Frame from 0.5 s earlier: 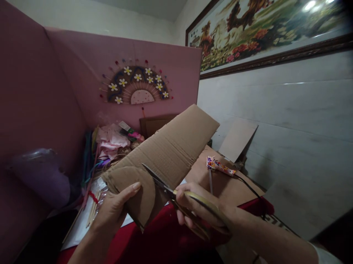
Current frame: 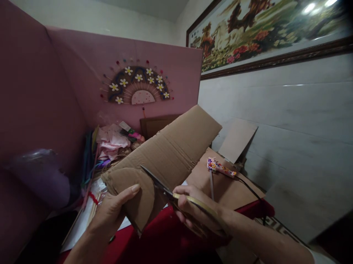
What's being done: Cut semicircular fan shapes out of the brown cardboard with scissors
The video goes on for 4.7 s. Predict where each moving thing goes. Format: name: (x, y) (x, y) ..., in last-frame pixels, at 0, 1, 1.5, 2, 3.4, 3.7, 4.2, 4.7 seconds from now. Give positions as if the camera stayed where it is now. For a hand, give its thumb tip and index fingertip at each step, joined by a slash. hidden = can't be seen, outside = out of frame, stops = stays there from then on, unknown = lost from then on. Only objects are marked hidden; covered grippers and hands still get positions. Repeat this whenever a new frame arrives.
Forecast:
gold-handled scissors: (176, 197) (180, 194) (179, 196) hidden (142, 187) (135, 184) (133, 180) (182, 169)
semicircular cardboard pieces: (133, 195) (130, 200) (124, 200) (124, 200) (109, 199) (110, 210) (104, 209) (152, 184)
long brown cardboard sheet: (168, 155) (175, 160) (169, 162) (166, 164) (148, 163) (153, 164) (178, 163) (178, 163)
left hand: (141, 185)/(138, 174) (138, 192)/(134, 188) (131, 191)/(130, 185) (132, 189)/(130, 176) (117, 189)/(118, 182) (117, 198)/(119, 191) (111, 198)/(114, 187) (158, 176)/(156, 165)
right hand: (172, 196)/(179, 209) (182, 197)/(182, 205) (172, 202)/(183, 207) unknown

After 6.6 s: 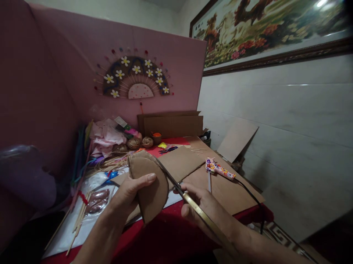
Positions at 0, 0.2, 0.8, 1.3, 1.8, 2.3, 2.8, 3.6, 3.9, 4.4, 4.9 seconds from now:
gold-handled scissors: (185, 197) (185, 196) (185, 197) (187, 198) (191, 199) (190, 198) (192, 200) (192, 198) stops
semicircular cardboard pieces: (150, 186) (151, 185) (151, 184) (151, 186) (151, 189) (153, 192) (154, 194) (156, 198) (155, 199) (157, 203) (156, 206)
left hand: (156, 176)/(157, 175) (157, 175)/(157, 174) (157, 174)/(156, 170) (158, 176)/(157, 171) (160, 180)/(159, 179) (162, 182)/(162, 181) (163, 186)/(163, 185) (166, 192)/(168, 187) (165, 195)/(169, 181) (168, 200)/(172, 182) (167, 205)/(172, 183)
right hand: (175, 211)/(178, 202) (173, 212)/(177, 200) (174, 211)/(176, 201) (173, 216)/(180, 210) (181, 218)/(184, 205) (183, 213)/(181, 203) (185, 212)/(183, 207) (189, 210)/(183, 209) (187, 214)/(181, 205) (189, 210)/(181, 207) (188, 209)/(183, 205)

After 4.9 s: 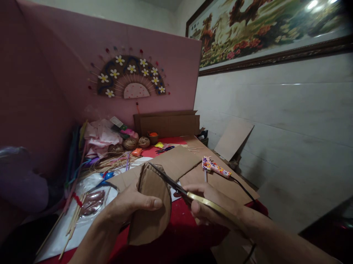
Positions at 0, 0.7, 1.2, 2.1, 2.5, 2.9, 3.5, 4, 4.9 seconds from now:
gold-handled scissors: (189, 195) (188, 196) (186, 193) (183, 192) (183, 182) (182, 176) (181, 167) (167, 178) (182, 170)
semicircular cardboard pieces: (151, 205) (149, 209) (149, 213) (150, 217) (149, 217) (154, 192) (161, 179) (157, 187) (157, 173)
left hand: (161, 204)/(168, 183) (161, 211)/(168, 188) (160, 217)/(167, 193) (160, 226)/(171, 200) (158, 219)/(168, 194) (163, 184)/(166, 177) (152, 173)/(151, 166) (167, 197)/(167, 196) (159, 173)/(158, 166)
right hand: (182, 208)/(178, 203) (179, 213)/(180, 208) (180, 209)/(176, 202) (178, 212)/(174, 199) (173, 193)/(178, 193) (169, 194)/(171, 172) (170, 181)/(172, 157) (164, 190)/(158, 166) (166, 175)/(172, 166)

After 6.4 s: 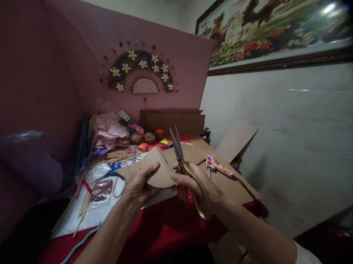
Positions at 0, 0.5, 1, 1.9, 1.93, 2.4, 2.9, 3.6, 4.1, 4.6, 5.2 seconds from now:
gold-handled scissors: (185, 170) (181, 171) (184, 186) (190, 171) (190, 167) (180, 173) (180, 174) (180, 171) (181, 173) (183, 174) (184, 174)
semicircular cardboard pieces: (159, 169) (157, 170) (140, 158) (140, 158) (143, 160) (153, 164) (152, 165) (156, 163) (159, 166) stops
left hand: (161, 165)/(160, 159) (163, 167)/(161, 162) (144, 154)/(138, 147) (142, 155)/(136, 146) (144, 156)/(139, 146) (155, 161)/(152, 152) (155, 161)/(152, 154) (162, 165)/(160, 158) (148, 158)/(159, 155) (152, 157)/(161, 157) (160, 162)/(162, 160)
right hand: (172, 175)/(174, 168) (168, 181)/(174, 169) (176, 192)/(173, 186) (174, 178)/(177, 170) (174, 177)/(177, 167) (165, 182)/(168, 165) (166, 182)/(170, 167) (169, 180)/(169, 172) (171, 182)/(169, 169) (170, 187)/(173, 175) (170, 187)/(175, 172)

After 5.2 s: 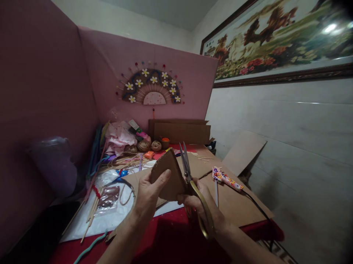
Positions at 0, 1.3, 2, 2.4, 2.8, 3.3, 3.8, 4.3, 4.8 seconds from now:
gold-handled scissors: (191, 184) (190, 182) (192, 183) (192, 180) (194, 183) (196, 185) (192, 181) stops
left hand: (169, 170)/(170, 168) (168, 173)/(166, 171) (175, 174)/(172, 171) (169, 171)/(167, 165) (169, 171)/(165, 163) (170, 172)/(165, 162) (172, 175)/(167, 166) (155, 160)/(172, 160) (169, 170)/(172, 167)
right hand: (178, 196)/(183, 182) (178, 179)/(178, 181) (181, 192)/(182, 178) (181, 184)/(180, 178) (177, 190)/(183, 177) (180, 190)/(184, 180) (179, 187)/(184, 178) (183, 184)/(185, 174) (181, 186)/(184, 177)

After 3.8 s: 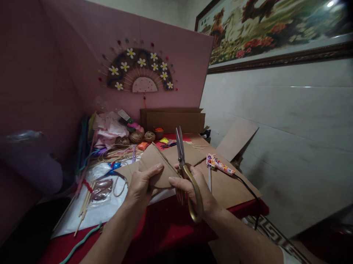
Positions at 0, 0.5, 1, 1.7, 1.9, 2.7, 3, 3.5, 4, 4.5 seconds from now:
gold-handled scissors: (185, 170) (187, 166) (186, 167) (186, 186) (183, 189) (175, 187) stops
semicircular cardboard pieces: (157, 167) (160, 164) (159, 166) (135, 157) (131, 157) (131, 157) (131, 157) (132, 158) (132, 158) (137, 160)
left hand: (164, 165)/(160, 156) (145, 151)/(164, 150) (160, 160)/(164, 157) (138, 154)/(134, 147) (136, 154)/(130, 146) (137, 154)/(131, 146) (137, 154)/(131, 146) (137, 155)/(132, 147) (136, 155)/(131, 147) (142, 157)/(136, 147)
right hand: (171, 177)/(177, 167) (176, 173)/(178, 164) (174, 175)/(177, 166) (177, 198)/(177, 188) (177, 203)/(178, 195) (167, 198)/(171, 193) (164, 199)/(170, 193) (163, 202)/(171, 196) (160, 201)/(169, 200) (160, 198)/(168, 198)

